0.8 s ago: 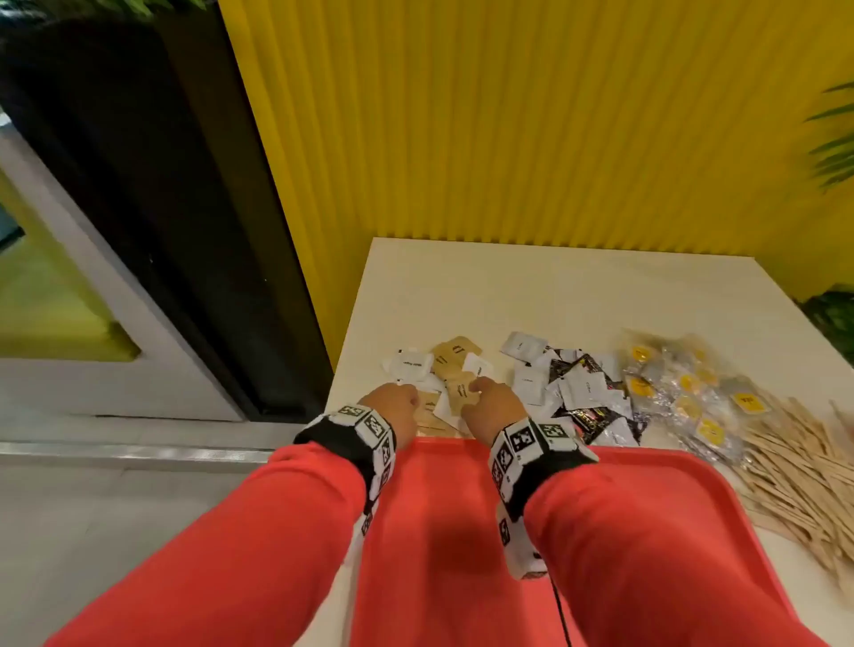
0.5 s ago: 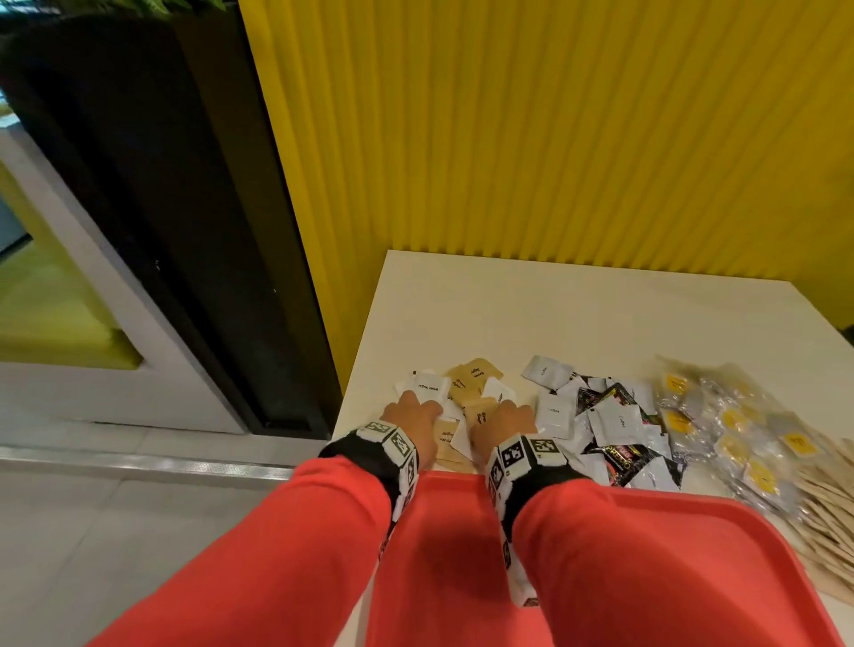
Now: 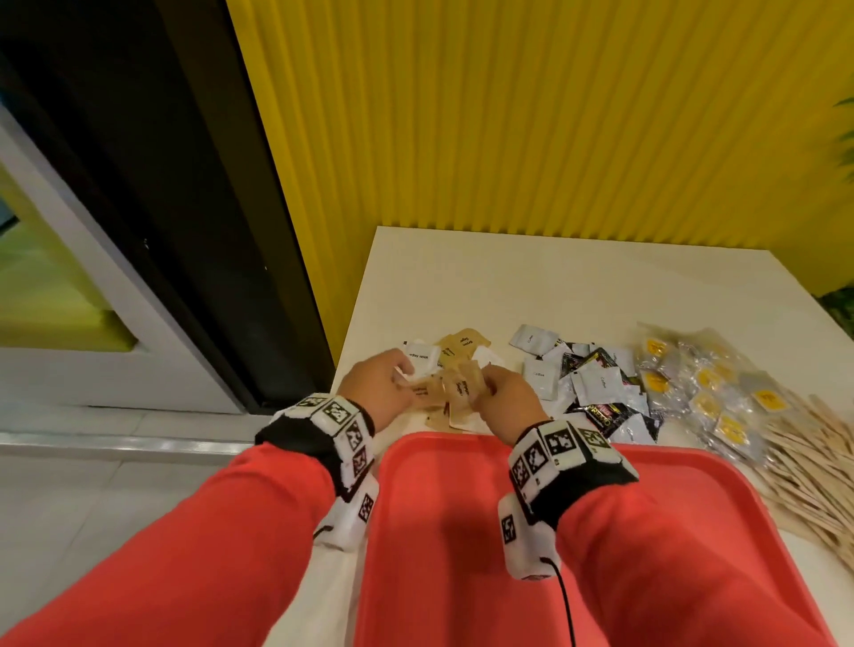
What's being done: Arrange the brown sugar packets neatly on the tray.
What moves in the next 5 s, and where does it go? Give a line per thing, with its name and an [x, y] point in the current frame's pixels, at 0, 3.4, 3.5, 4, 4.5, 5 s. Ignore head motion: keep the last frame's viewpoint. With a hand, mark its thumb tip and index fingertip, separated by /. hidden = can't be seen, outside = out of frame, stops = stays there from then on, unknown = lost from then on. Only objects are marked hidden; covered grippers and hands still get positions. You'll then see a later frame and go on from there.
brown sugar packets: [448, 390] [420, 474] stops
stack of brown sugar packets: hidden [453, 411] [457, 404] [498, 373] [514, 381] [518, 381]
brown sugar packet: [459, 347] [459, 347] [459, 347] [465, 344] [470, 341] [476, 342]
left hand: [411, 392]/[415, 379] [444, 414]/[434, 422] [446, 403]/[442, 407] [476, 380]/[490, 366] [461, 386]/[458, 335] [451, 341]/[447, 359]
right hand: [482, 396]/[479, 396] [486, 417]/[480, 415] [486, 410]/[482, 409] [498, 357]/[496, 363] [534, 385]/[522, 377] [539, 386]/[525, 377]

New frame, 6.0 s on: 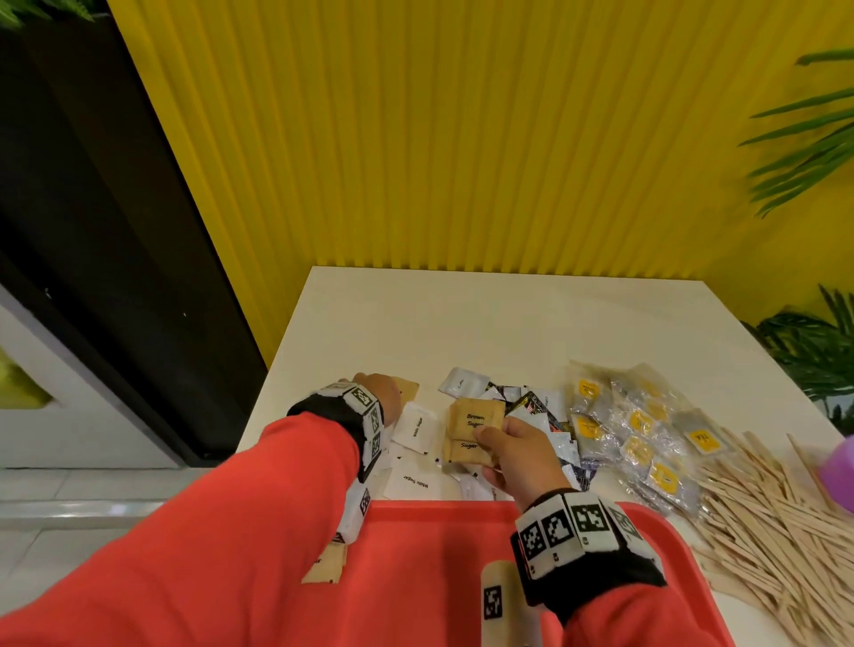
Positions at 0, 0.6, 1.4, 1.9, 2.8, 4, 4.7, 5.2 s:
stack of brown sugar packets: [472, 431] [473, 440] [397, 526] [340, 582] [309, 600] [298, 618] stops
brown sugar packet: [476, 418] [474, 427] [404, 506] [353, 559] [325, 577] hidden hidden hidden
brown sugar packet: [404, 391] [409, 395] [316, 448] [312, 539] [311, 541] hidden hidden hidden
left hand: [391, 393]/[390, 389] [388, 402]/[387, 374] [315, 435]/[313, 434] [297, 575]/[302, 553] [288, 581]/[301, 579] [282, 556]/[285, 532] [282, 613]/[275, 597] [285, 631]/[273, 620]
right hand: [477, 430]/[479, 435] [474, 440]/[476, 440] [406, 522]/[404, 515] [364, 582]/[358, 574] [352, 571]/[347, 572] [326, 625]/[334, 605] [347, 624]/[342, 621] [347, 607]/[347, 612]

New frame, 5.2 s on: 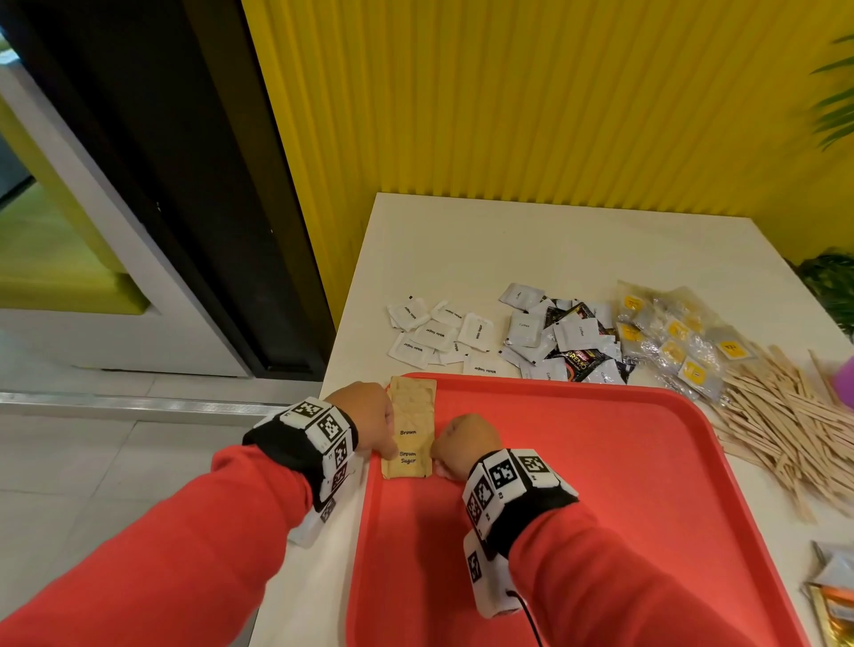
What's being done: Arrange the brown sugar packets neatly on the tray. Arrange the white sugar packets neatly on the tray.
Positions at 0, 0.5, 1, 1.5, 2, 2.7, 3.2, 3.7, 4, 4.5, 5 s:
stack of white sugar packets: [476, 332] [476, 332] [476, 332] [476, 332] [475, 329] [469, 325] [485, 323] [471, 313] [486, 320] [496, 326] [484, 335]
white sugar packet: hidden hidden hidden hidden hidden hidden hidden hidden hidden [420, 321] [405, 313]
left hand: [395, 452]/[388, 442] [388, 428]/[389, 429] [398, 356]/[397, 349] [406, 345]/[420, 332] [409, 361]/[410, 347] [434, 324]/[444, 315] [433, 320]/[455, 318] [457, 316]/[449, 298] [430, 306]/[425, 290] [408, 325]/[417, 309] [399, 321]/[398, 303]
right hand: [434, 446]/[438, 444] [427, 457]/[435, 452] [477, 362]/[472, 364] [492, 349]/[488, 351] [488, 352]/[485, 353] [483, 334]/[489, 318] [485, 332]/[484, 319] [471, 312]/[477, 310] [490, 316]/[491, 321] [498, 322]/[501, 326] [488, 336]/[492, 340]

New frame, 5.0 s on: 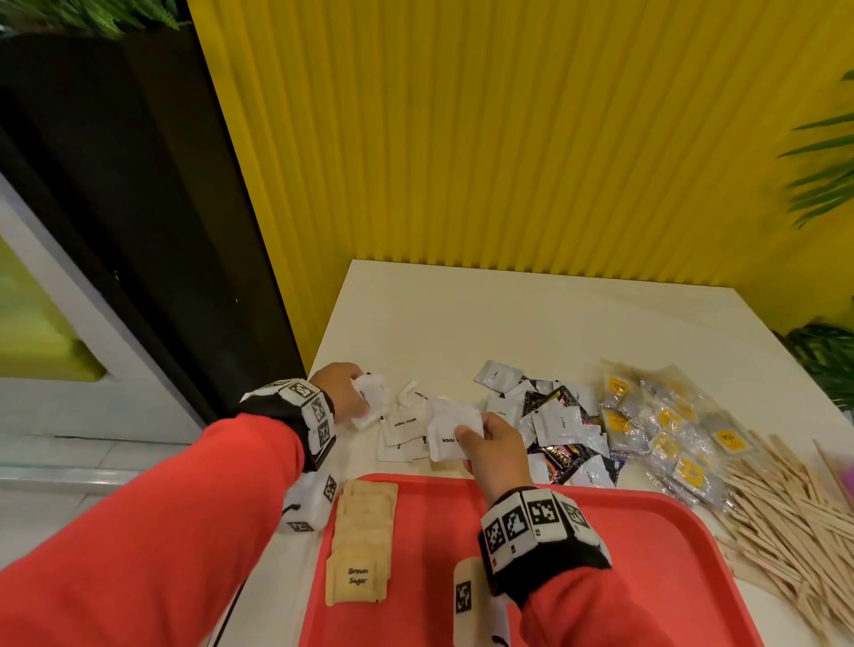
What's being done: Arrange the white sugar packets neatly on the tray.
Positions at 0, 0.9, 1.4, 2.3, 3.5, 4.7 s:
stack of white sugar packets: [452, 430] [410, 483] [408, 494] [398, 603] [356, 614] [354, 615]
white sugar packet: [368, 398] [388, 462] [390, 488] [346, 576] hidden hidden
left hand: [361, 408]/[362, 385] [390, 466]/[394, 468] [390, 467]/[401, 468] [332, 559]/[351, 549] [335, 592]/[327, 588] [325, 573]/[322, 579]
right hand: [457, 431]/[460, 439] [439, 490]/[427, 471] [429, 487]/[418, 459] [416, 596]/[416, 597] outside/[392, 631] outside/[391, 614]

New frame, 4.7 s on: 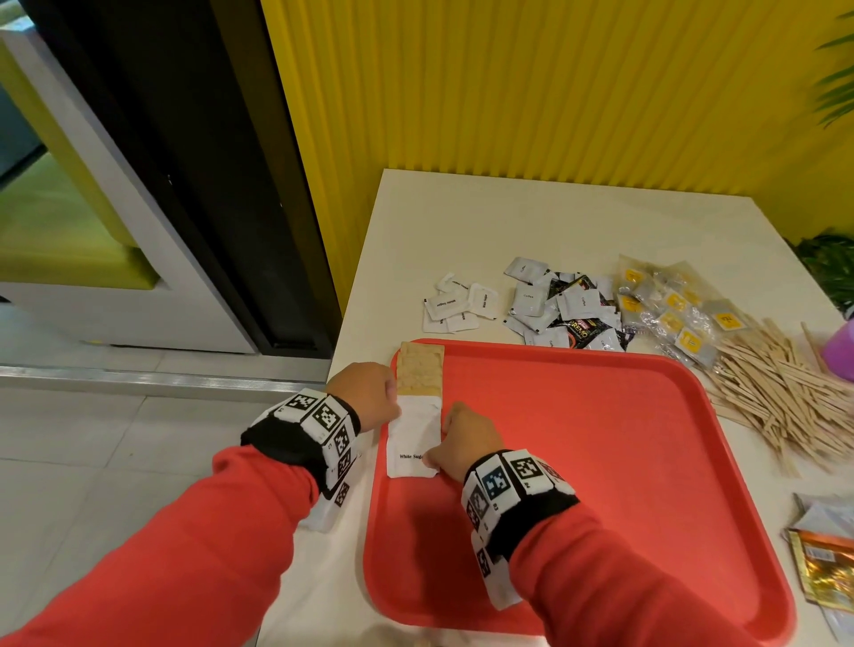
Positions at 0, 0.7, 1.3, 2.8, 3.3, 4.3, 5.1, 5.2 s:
bunch of white sugar packets: [456, 304] [456, 304] [456, 304] [449, 311] [444, 323] [484, 330] [564, 396] [573, 397]
white sugar packet: hidden hidden hidden hidden hidden hidden [517, 450] [497, 457]
left hand: [393, 403]/[392, 405] [395, 437]/[398, 429] [394, 412]/[394, 413] [450, 325]/[429, 297] [441, 332]/[430, 313] [500, 317]/[502, 290] [510, 437]/[514, 392] [489, 446]/[493, 412]
right hand: [428, 458]/[445, 430] [439, 476]/[453, 456] [436, 448]/[448, 441] [472, 308]/[468, 295] [451, 333]/[457, 307] [491, 307]/[504, 305] [578, 404]/[575, 368] [587, 404]/[585, 372]

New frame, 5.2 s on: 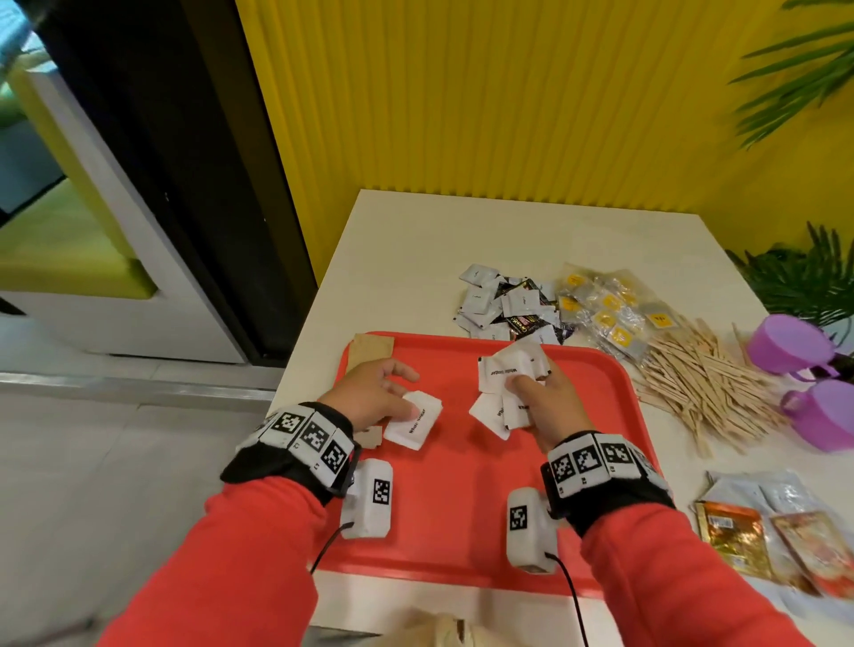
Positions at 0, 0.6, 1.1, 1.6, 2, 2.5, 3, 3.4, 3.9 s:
bunch of white sugar packets: [510, 384] [468, 391] [459, 392] [452, 373] [456, 383] [449, 386] [423, 387] [439, 391] [440, 386]
white sugar packet: [414, 419] [353, 437] [356, 435] [355, 439] hidden hidden hidden hidden hidden
white sugar packet: [490, 415] [442, 419] [431, 418] [399, 408] [351, 445] [347, 445] [350, 447] [350, 447] hidden
white sugar packet: hidden hidden hidden [439, 367] [441, 380] [434, 384] [404, 386] [408, 388] [410, 402]
left hand: [414, 415]/[419, 385] [355, 420]/[380, 415] [361, 423]/[373, 409] [397, 414]/[400, 384] [353, 432]/[356, 429] [348, 430]/[348, 426] [410, 390]/[410, 365] [387, 390]/[379, 384] [406, 396]/[407, 394]
right hand: [506, 380]/[506, 354] [466, 389]/[465, 373] [458, 390]/[455, 372] [446, 375]/[445, 353] [448, 385]/[446, 363] [441, 389]/[442, 372] [405, 392]/[407, 374] [422, 387]/[427, 371] [416, 381]/[425, 366]

